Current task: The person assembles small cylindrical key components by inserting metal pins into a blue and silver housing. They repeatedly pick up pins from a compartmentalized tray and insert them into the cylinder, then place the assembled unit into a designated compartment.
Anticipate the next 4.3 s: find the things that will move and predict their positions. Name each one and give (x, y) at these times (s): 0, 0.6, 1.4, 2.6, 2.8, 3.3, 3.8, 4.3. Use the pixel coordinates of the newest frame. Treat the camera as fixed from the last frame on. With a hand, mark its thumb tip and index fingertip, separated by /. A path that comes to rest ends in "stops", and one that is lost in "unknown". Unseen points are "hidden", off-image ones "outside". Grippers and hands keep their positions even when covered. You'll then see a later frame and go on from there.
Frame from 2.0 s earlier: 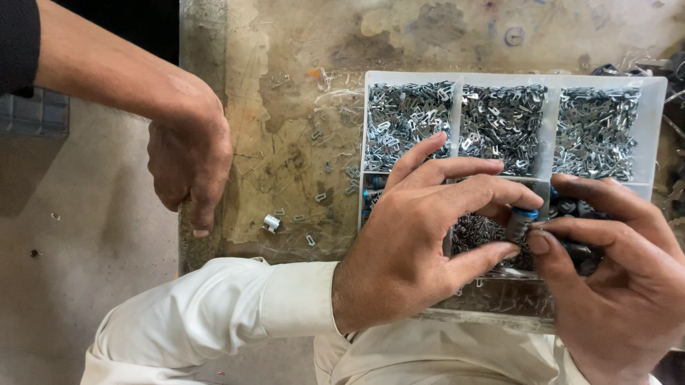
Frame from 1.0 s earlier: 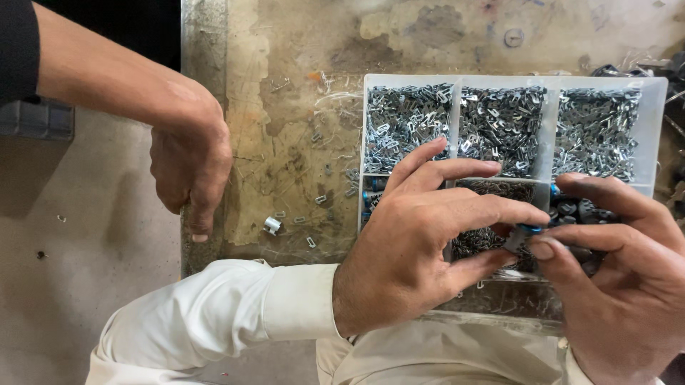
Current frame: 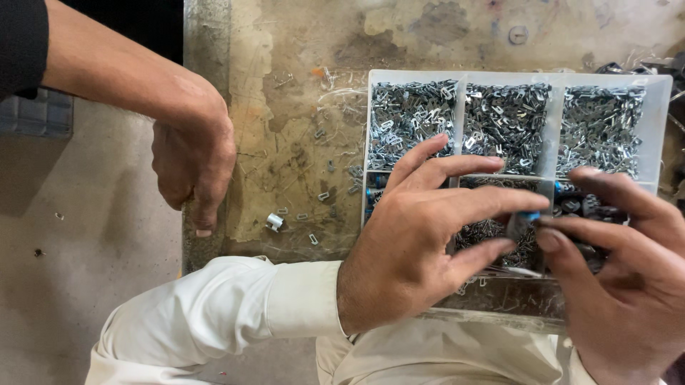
grey lock cylinder with blue cap: (521, 224) (520, 223) (521, 222) (523, 212) (529, 204) (491, 362) (488, 362) (484, 362)
black-headed keys on a ring: hidden hidden hidden hidden hidden hidden outside (614, 237)
left hand: (506, 256)/(539, 207) (512, 254)/(536, 200) (514, 254)/(537, 202) (511, 235)/(537, 190) (512, 231)/(541, 177) outside/(493, 340) outside/(485, 340) outside/(483, 339)
right hand: (533, 229)/(548, 218) (534, 236)/(545, 221) (533, 238)/(550, 236) (552, 223)/(555, 216) (556, 213)/(565, 199) outside outside (603, 238)/(624, 216)

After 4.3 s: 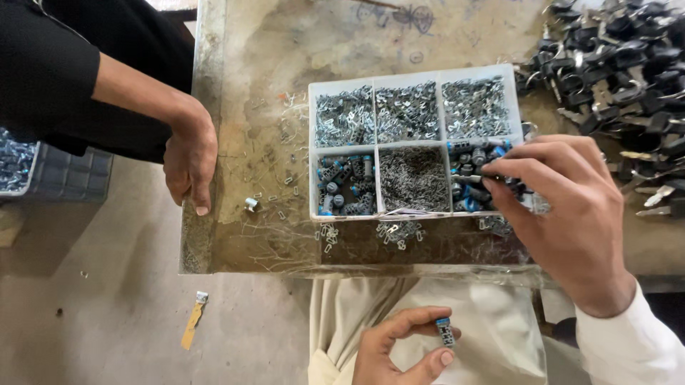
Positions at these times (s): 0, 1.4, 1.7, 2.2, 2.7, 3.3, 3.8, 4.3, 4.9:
grey lock cylinder with blue cap: (445, 332) (440, 311) (439, 310) (440, 307) (438, 302) (439, 299) (441, 299) (437, 302) (434, 297)
left hand: (448, 355)/(444, 313) (445, 335)/(440, 294) (442, 332)/(437, 293) (445, 330)/(439, 290) (443, 323)/(437, 284) (442, 319)/(437, 274) (444, 322)/(438, 274) (441, 322)/(436, 281) (437, 318)/(432, 277)
right hand: (492, 182)/(493, 157) (481, 259)/(483, 232) (489, 265)/(492, 240) (498, 270)/(500, 242) (490, 291)/(490, 272) (453, 304)/(456, 287) (453, 303)/(454, 285) (479, 279)/(481, 257) (448, 301)/(455, 288)

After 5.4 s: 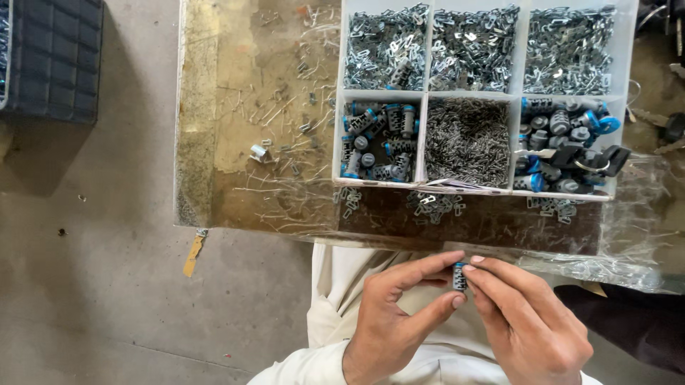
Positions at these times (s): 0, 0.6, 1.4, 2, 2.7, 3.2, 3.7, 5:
grey lock cylinder with blue cap: (460, 277) (438, 272) (452, 276) (460, 275) (456, 275) (348, 252) (375, 259) (451, 276)
left hand: (460, 302)/(457, 254) (442, 298)/(436, 253) (456, 303)/(450, 257) (464, 302)/(460, 253) (459, 301)/(457, 253) (356, 272)/(347, 234) (384, 280)/(373, 238) (453, 301)/(448, 259)
right hand: (469, 279)/(474, 263) (507, 285)/(505, 263) (510, 259)/(516, 237) (484, 284)/(494, 268) (477, 280)/(478, 260) (374, 250)/(352, 214) (398, 262)/(403, 245) (526, 241)/(532, 218)

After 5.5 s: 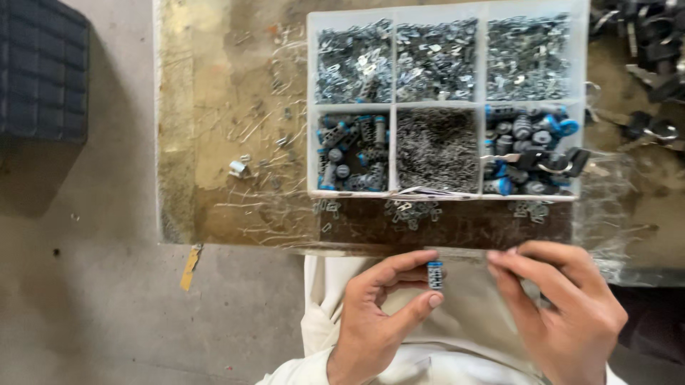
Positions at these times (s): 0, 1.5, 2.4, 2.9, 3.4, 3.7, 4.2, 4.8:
grey lock cylinder with blue cap: (436, 276) (367, 270) (380, 271) (335, 260) (386, 269) (394, 269) (417, 285) (412, 280)
left hand: (439, 301)/(433, 255) (371, 293)/(365, 247) (381, 297)/(375, 250) (343, 281)/(331, 241) (392, 293)/(383, 244) (398, 292)/(391, 244) (418, 300)/(409, 273) (410, 292)/(405, 270)
right hand: (490, 266)/(496, 251) (387, 270)/(387, 255) (396, 282)/(389, 258) (365, 255)/(360, 238) (406, 283)/(404, 265) (415, 284)/(410, 263) (428, 287)/(432, 256) (537, 172)/(550, 140)

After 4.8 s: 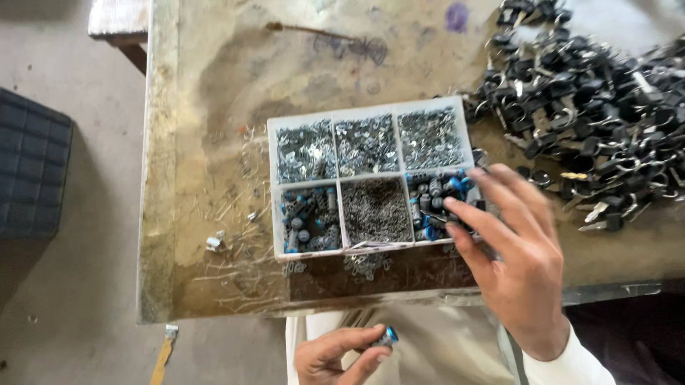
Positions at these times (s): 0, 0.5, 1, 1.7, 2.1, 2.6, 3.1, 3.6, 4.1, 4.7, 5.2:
grey lock cylinder with blue cap: (384, 339) (394, 336) (393, 335) outside hidden hidden hidden hidden hidden hidden hidden
black-headed keys on a ring: (467, 210) (465, 219) (447, 324) outside hidden hidden hidden hidden hidden hidden hidden
grey lock cylinder with blue cap: hidden hidden hidden hidden hidden (385, 289) (392, 305) (366, 214) (382, 203) stops
left hand: (384, 352)/(377, 330) (394, 351)/(386, 329) (391, 348)/(384, 329) (324, 263)/(312, 235) (312, 217)/(299, 219) (374, 301)/(377, 267) (390, 330)/(377, 280) (365, 244)/(357, 199) (377, 224)/(383, 185) (378, 229)/(384, 189) (381, 231)/(388, 190)
right hand: (457, 235)/(458, 211) (457, 232)/(462, 213) (443, 299)/(433, 279) (398, 374)/(383, 365) (411, 275)/(407, 244) (400, 303)/(404, 278) (403, 308)/(414, 284) (402, 237)/(395, 200) (407, 221)/(406, 204) (410, 224)/(416, 214) (409, 228)/(417, 214)

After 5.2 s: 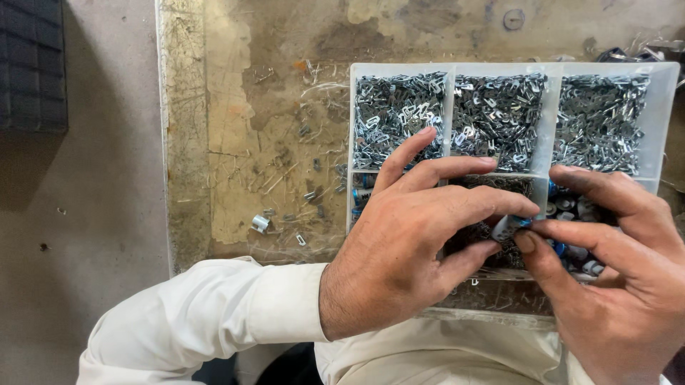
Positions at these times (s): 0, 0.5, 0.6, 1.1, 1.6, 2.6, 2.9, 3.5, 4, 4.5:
grey lock cylinder with blue cap: (510, 227) (508, 225) (508, 224) (507, 222) (505, 222) (510, 229) (511, 232) (509, 231) (503, 214) (507, 225)
left hand: (493, 254)/(529, 206) (491, 254)/(525, 201) (493, 254)/(527, 202) (491, 251)/(523, 201) (490, 250)/(519, 200) (498, 258)/(527, 207) (499, 264)/(524, 208) (497, 259)/(527, 215) (492, 241)/(521, 189) (496, 258)/(520, 200)
right hand: (520, 237)/(540, 222) (524, 240)/(540, 224) (523, 242)/(540, 227) (521, 242)/(536, 231) (521, 239)/(534, 228) (528, 244)/(538, 231) (530, 240)/(536, 237) (527, 239)/(538, 240) (505, 251)/(519, 227) (522, 237)/(536, 226)

